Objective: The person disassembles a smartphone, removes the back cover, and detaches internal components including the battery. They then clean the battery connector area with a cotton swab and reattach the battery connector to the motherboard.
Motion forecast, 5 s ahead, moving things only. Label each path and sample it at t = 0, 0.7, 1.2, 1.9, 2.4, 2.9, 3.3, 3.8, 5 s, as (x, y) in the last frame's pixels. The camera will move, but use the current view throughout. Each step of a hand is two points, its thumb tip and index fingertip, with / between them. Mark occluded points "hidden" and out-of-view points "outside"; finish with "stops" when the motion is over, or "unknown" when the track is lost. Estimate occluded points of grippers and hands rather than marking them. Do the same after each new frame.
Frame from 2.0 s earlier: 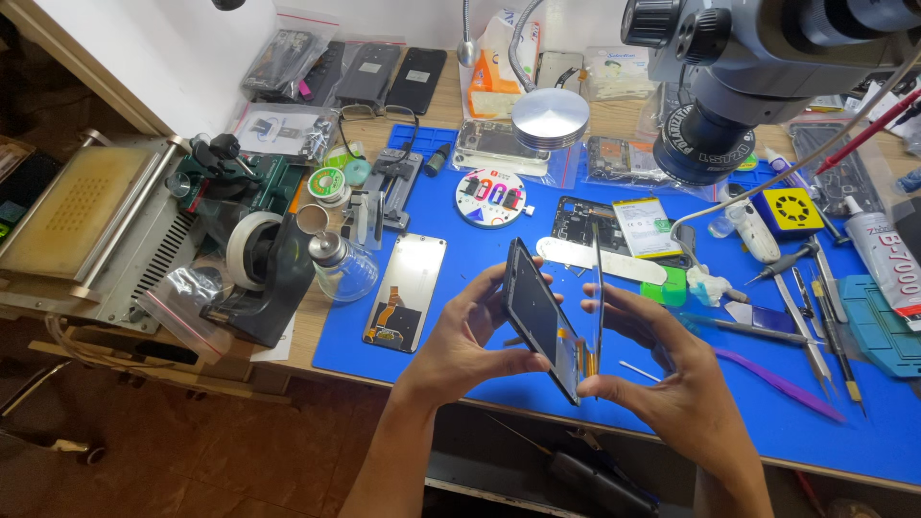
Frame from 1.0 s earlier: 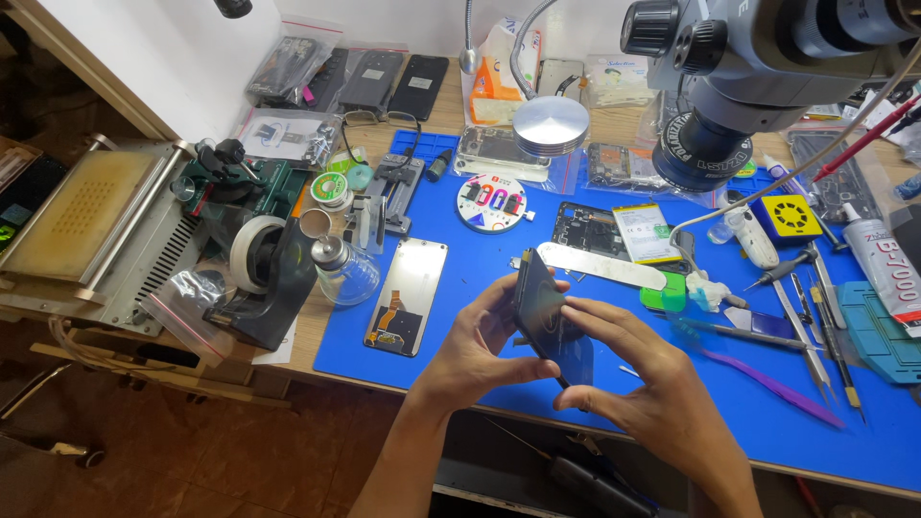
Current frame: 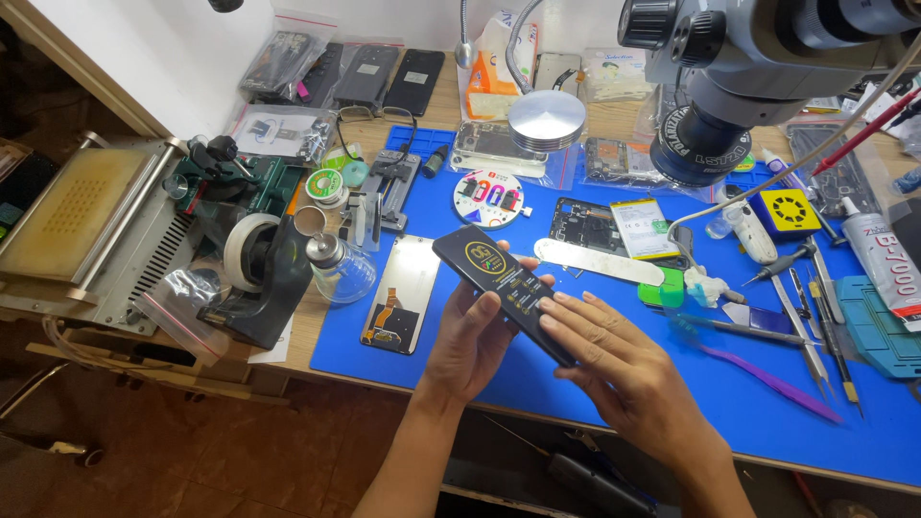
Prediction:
opened smartphone with screen: (511, 294) (535, 367) (528, 306) (554, 342) (541, 289) (544, 319) (537, 302) stops
left hand: (495, 304)/(508, 257) (515, 426)/(555, 332) (533, 347)/(535, 271) (562, 409)/(572, 303) (543, 312)/(517, 256) (512, 318)/(582, 300) (516, 312)/(554, 280) (521, 312)/(556, 280) (517, 295)/(533, 262)
right hand: (556, 382)/(543, 332) (536, 425)/(539, 367) (556, 381)/(545, 336) (569, 379)/(547, 337) (572, 348)/(569, 308) (588, 337)/(563, 333) (566, 340)/(590, 333) (549, 315)/(553, 289) (556, 299)/(542, 277)

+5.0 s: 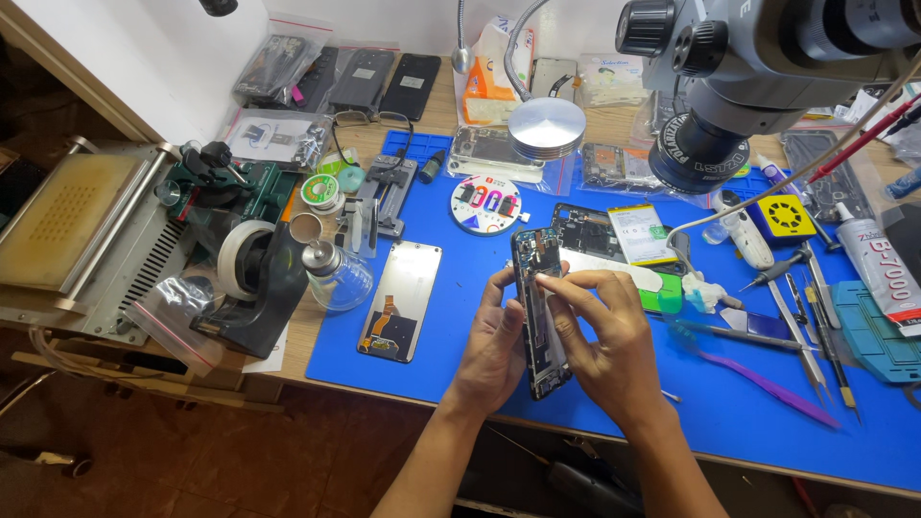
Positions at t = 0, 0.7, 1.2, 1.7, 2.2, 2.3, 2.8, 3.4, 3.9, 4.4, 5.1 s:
opened smartphone with screen: (541, 309) (541, 308) (532, 306) (546, 312) (553, 319) (551, 318) (549, 314) (555, 317) (545, 319) (521, 301) (511, 296)
left hand: (518, 303)/(533, 268) (517, 291)/(562, 277) (497, 287)/(563, 302) (519, 283)/(566, 314) (531, 300)/(579, 313) (529, 298)/(578, 314) (516, 288)/(575, 312) (549, 315)/(561, 327) (543, 302)/(554, 324) (522, 292)/(546, 315) (502, 289)/(523, 314)
right hand: (557, 305)/(542, 284) (557, 309)/(542, 284) (583, 292)/(576, 256) (556, 297)/(588, 221) (569, 292)/(606, 205) (565, 292)/(608, 200) (553, 290)/(590, 211) (553, 295)/(591, 220) (561, 300)/(576, 235) (535, 309)/(560, 300) (528, 331)/(542, 302)

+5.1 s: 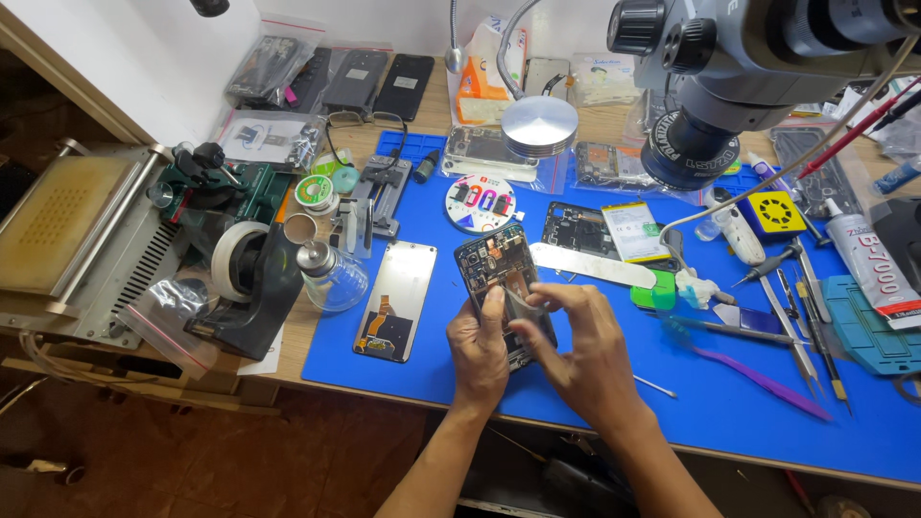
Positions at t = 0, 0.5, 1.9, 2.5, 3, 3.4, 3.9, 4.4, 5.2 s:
opened smartphone with screen: (507, 295) (508, 298) (500, 295) (512, 303) (515, 308) (518, 308) (493, 301) (491, 301) (509, 323)
left hand: (497, 289)/(518, 312) (504, 308)/(526, 309) (459, 305)/(537, 283) (479, 309)/(545, 292) (488, 296)/(548, 278) (500, 301)/(561, 290) (449, 294)/(534, 280) (443, 294)/(530, 279) (526, 358)/(546, 299)
right hand: (524, 330)/(537, 300) (521, 345)/(531, 346) (503, 354)/(499, 316) (531, 326)/(513, 311) (540, 308)/(587, 249) (511, 319)/(584, 242) (525, 350)/(516, 333) (525, 371)/(518, 343) (555, 332)/(554, 337)

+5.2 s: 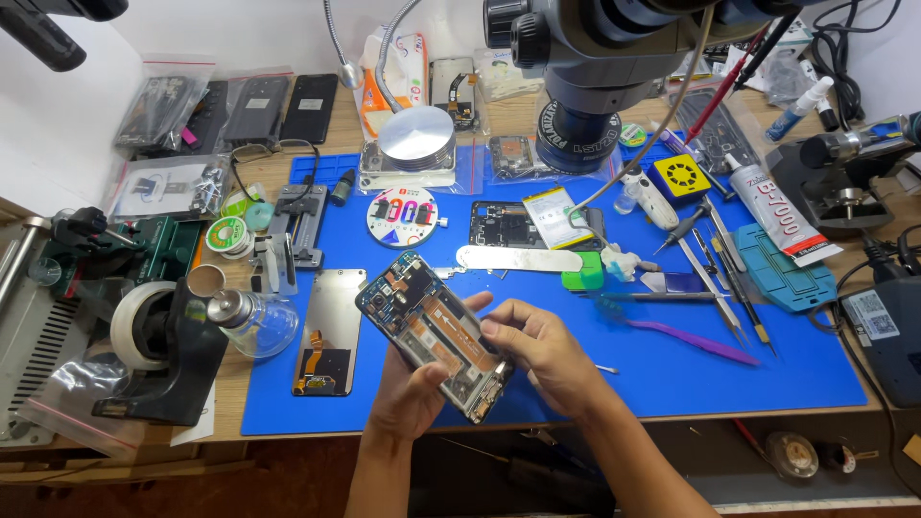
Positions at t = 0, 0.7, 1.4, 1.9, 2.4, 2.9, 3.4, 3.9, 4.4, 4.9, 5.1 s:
opened smartphone with screen: (435, 335) (413, 319) (412, 316) (414, 315) (421, 314) (415, 322) (425, 328) stops
silver phone battery with yellow edges: (557, 217) (553, 214) (531, 238) (500, 284) (438, 325) (433, 335) (447, 346) (448, 345) (475, 312) (444, 341) (442, 343)
left hand: (445, 372)/(466, 305) (387, 347)/(426, 286) (385, 335)/(419, 283) (388, 333)/(420, 287) (413, 356)/(431, 293) (390, 364)/(437, 292) (395, 365)/(454, 313) (391, 371)/(452, 307) (382, 360)/(449, 298) (387, 368)/(452, 305) (392, 370)/(456, 311)
right hand: (486, 334)/(488, 338) (543, 244)/(573, 223) (558, 241)/(535, 250) (541, 301)/(499, 278) (452, 381)/(447, 326) (467, 357)/(470, 304) (482, 342)/(469, 317) (478, 340)/(468, 313) (509, 311)/(507, 283) (477, 336)/(471, 302) (475, 337)/(469, 306)

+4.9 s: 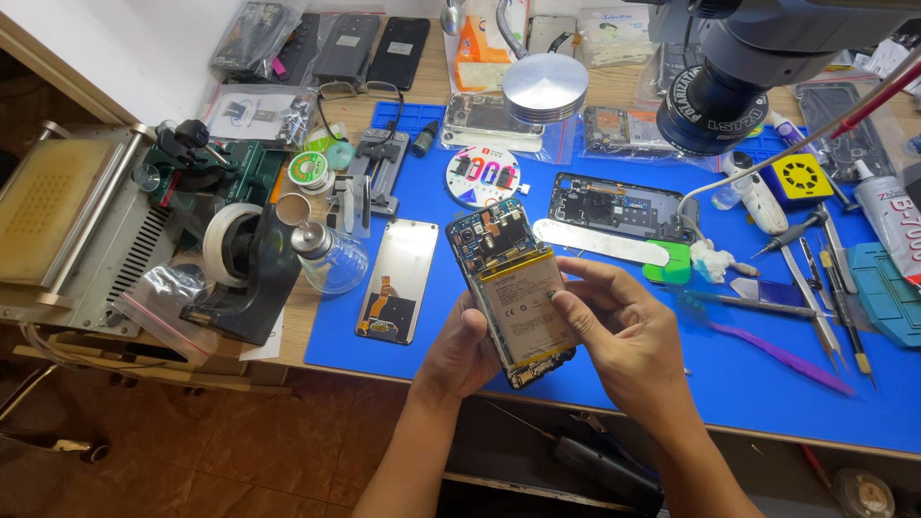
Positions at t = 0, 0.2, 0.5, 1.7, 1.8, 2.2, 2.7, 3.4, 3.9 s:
opened smartphone with screen: (511, 294) (512, 294) (509, 294) (513, 294) (517, 290) (523, 294) (536, 298) (548, 310) (551, 311)
silver phone battery with yellow edges: (528, 308) (526, 310) (522, 309) (519, 311) (524, 311) (531, 312) (545, 317) (559, 330) (561, 332)
left hand: (473, 324)/(537, 273) (476, 327)/(540, 280) (474, 331)/(538, 285) (469, 314)/(545, 268) (537, 313)/(547, 271) (543, 305)/(554, 272) (562, 298)/(573, 273) (581, 310)/(589, 293) (587, 310)/(590, 289)
right hand: (562, 309)/(558, 273) (560, 309)/(555, 277) (551, 312)/(553, 282) (552, 331)/(557, 338) (553, 334)/(561, 339) (561, 341)/(561, 328) (591, 333)/(578, 326) (598, 314)/(601, 317) (599, 314)/(604, 326)

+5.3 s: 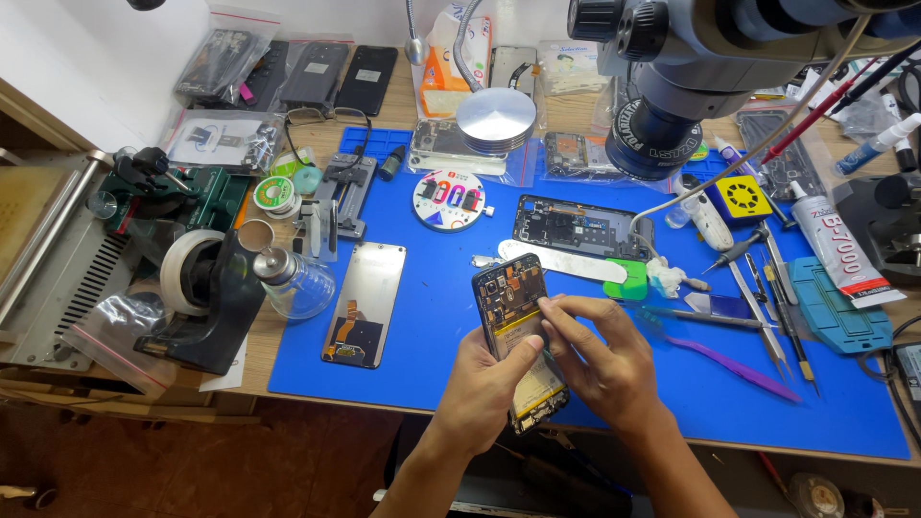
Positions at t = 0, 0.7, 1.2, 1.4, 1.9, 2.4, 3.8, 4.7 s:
opened smartphone with screen: (520, 341) (503, 294) (475, 278) (480, 279) (481, 279) (474, 279) (497, 269) (450, 301)
silver phone battery with yellow edges: (528, 360) (511, 312) (486, 296) (489, 298) (490, 298) (484, 297) (502, 284) (464, 312)
left hand: (542, 342)/(556, 316) (527, 292)/(532, 276) (502, 275)/(504, 240) (507, 278)/(509, 244) (517, 269)/(508, 248) (500, 261)/(499, 250) (494, 296)/(494, 254) (470, 323)/(472, 266)
right hand: (554, 333)/(545, 311) (529, 283)/(522, 274) (539, 267)/(519, 293) (526, 292)/(528, 317) (514, 299)/(519, 311) (511, 315)/(504, 299) (528, 309)/(519, 300) (552, 285)/(541, 278)

